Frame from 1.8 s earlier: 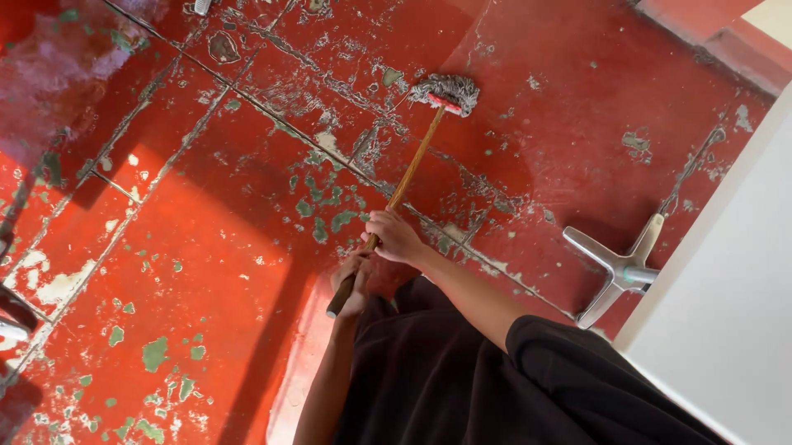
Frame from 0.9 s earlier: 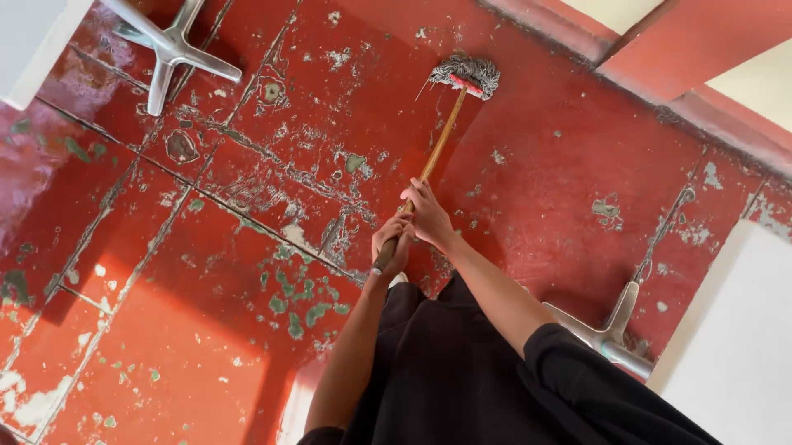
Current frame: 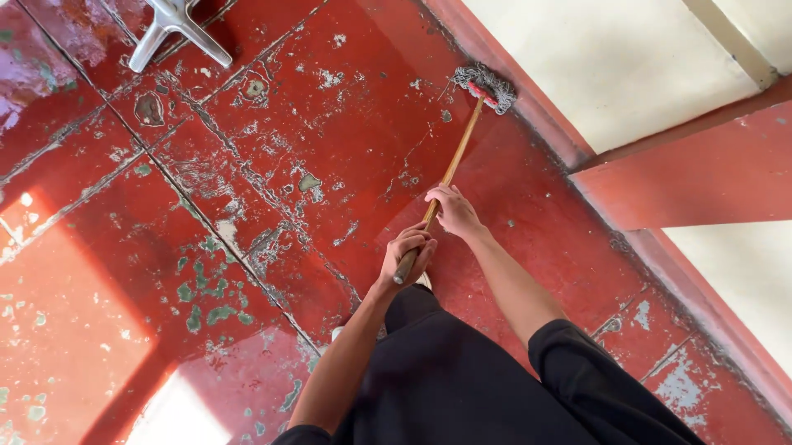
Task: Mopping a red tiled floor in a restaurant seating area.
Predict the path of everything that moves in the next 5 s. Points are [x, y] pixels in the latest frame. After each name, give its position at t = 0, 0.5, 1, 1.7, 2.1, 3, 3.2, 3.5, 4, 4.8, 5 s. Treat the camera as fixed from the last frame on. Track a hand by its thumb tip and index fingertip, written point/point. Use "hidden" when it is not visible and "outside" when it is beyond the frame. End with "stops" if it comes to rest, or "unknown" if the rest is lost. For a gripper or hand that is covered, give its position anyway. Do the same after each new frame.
string mop with wooden handle: [458, 156] [382, 263] [391, 301] [479, 259] [457, 301] [497, 310] [515, 289] [542, 260] [421, 306] [245, 415] [310, 411]
left hand: [433, 244]/[429, 247] [326, 381]/[318, 392] [318, 428]/[305, 439] [431, 368]/[417, 373] [376, 408]/[370, 420] [426, 423]/[408, 431] [438, 398]/[422, 403] [490, 338]/[477, 336] [348, 406]/[342, 412] outside outside
right hand: [437, 212]/[430, 199] [339, 313]/[350, 317] [338, 349]/[347, 353] [423, 300]/[433, 301] [388, 341]/[397, 347] [427, 346]/[434, 350] [441, 331]/[446, 334] [485, 290]/[491, 284] [379, 326]/[388, 330] [217, 427]/[221, 428] [269, 411]/[278, 413]

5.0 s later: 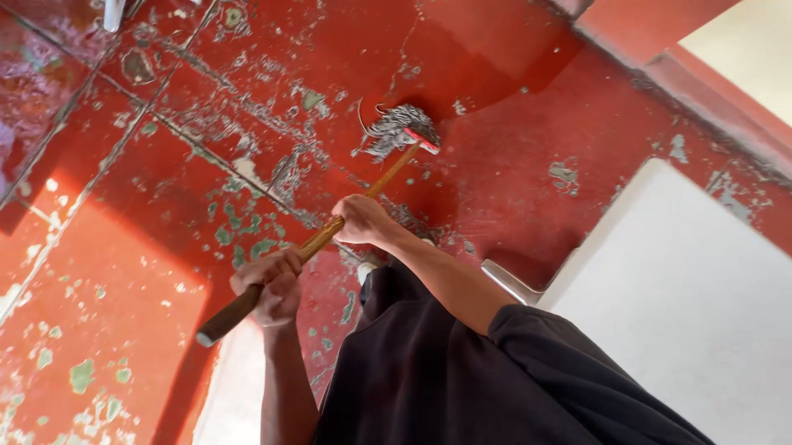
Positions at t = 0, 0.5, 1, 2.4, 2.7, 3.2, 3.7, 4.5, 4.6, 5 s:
string mop with wooden handle: [379, 185] [529, 188] [445, 201] [465, 296] [417, 292] [367, 259] [499, 261] [356, 202] [378, 201] [517, 217]
left hand: [284, 277]/[273, 289] [464, 206]/[448, 216] [349, 256]/[337, 263] [380, 285]/[382, 289] [310, 312]/[304, 310] [231, 297]/[216, 303] [424, 260]/[418, 265] [238, 224]/[223, 224] [268, 214]/[257, 216] [447, 245]/[451, 251]
right hand: [338, 229]/[347, 230] [476, 189]/[483, 204] [396, 210]/[407, 219] [427, 271]/[426, 280] [377, 269]/[381, 281] [314, 257]/[323, 266] [459, 249]/[459, 253] [276, 216]/[286, 220] [304, 210]/[309, 212] [431, 246]/[448, 227]

